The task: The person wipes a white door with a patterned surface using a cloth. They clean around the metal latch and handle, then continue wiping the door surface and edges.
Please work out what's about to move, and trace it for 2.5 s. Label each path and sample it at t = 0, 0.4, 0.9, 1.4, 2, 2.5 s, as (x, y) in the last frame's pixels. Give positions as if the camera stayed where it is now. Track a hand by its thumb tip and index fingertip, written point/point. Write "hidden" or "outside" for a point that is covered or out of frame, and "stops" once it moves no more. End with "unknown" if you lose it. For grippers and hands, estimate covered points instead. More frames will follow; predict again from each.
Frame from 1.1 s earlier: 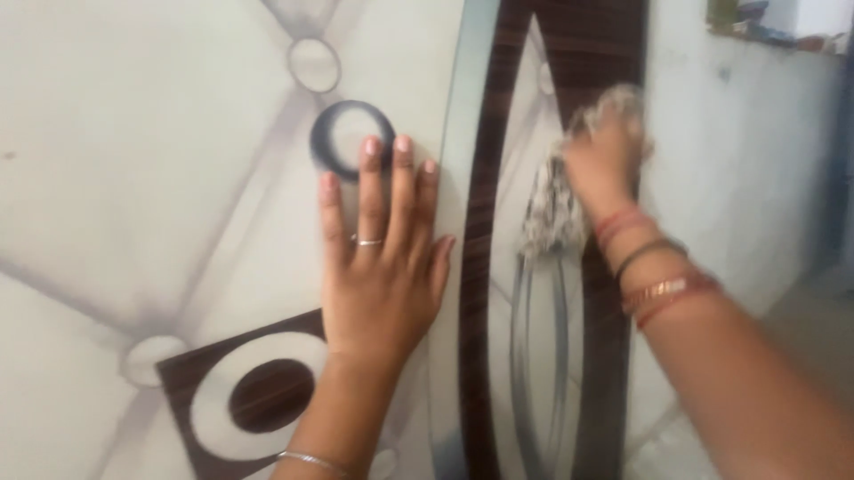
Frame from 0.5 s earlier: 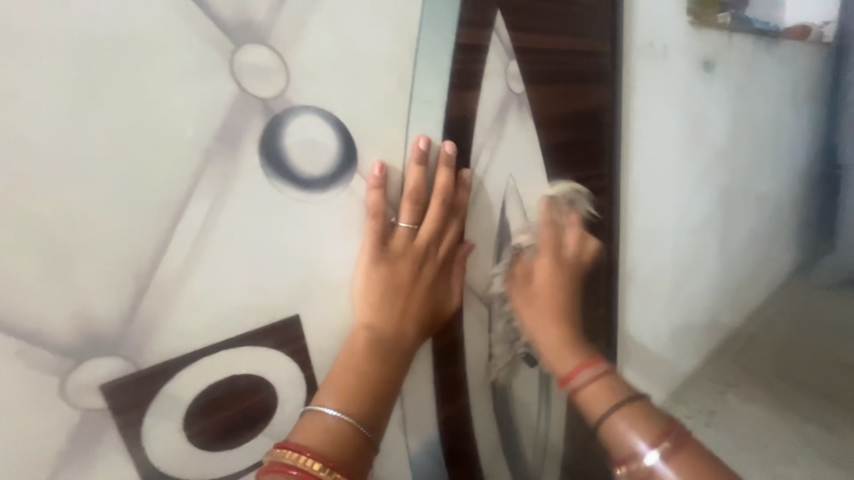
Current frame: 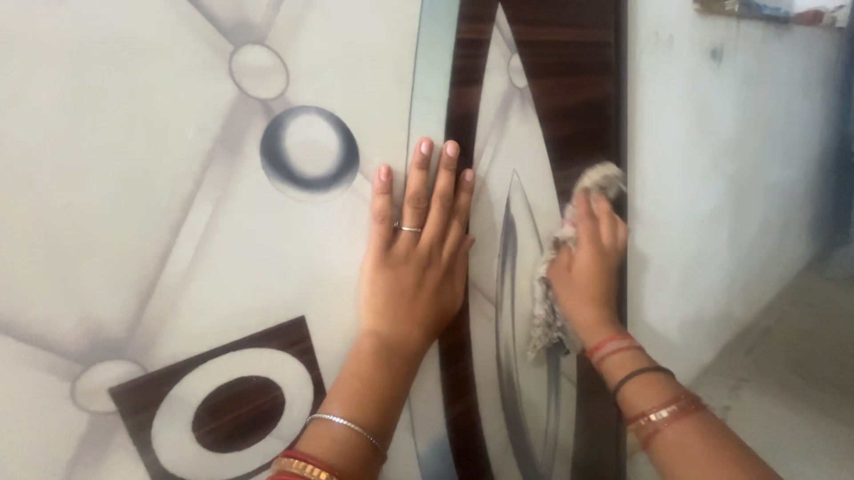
crumpled beige cloth: (563, 253) (548, 247) (576, 200) (586, 324) (569, 256) (580, 304)
right hand: (568, 249)/(574, 194) (552, 228)/(570, 180) (585, 163)/(603, 124) (599, 302)/(620, 285) (576, 232)/(595, 198) (594, 270)/(599, 255)

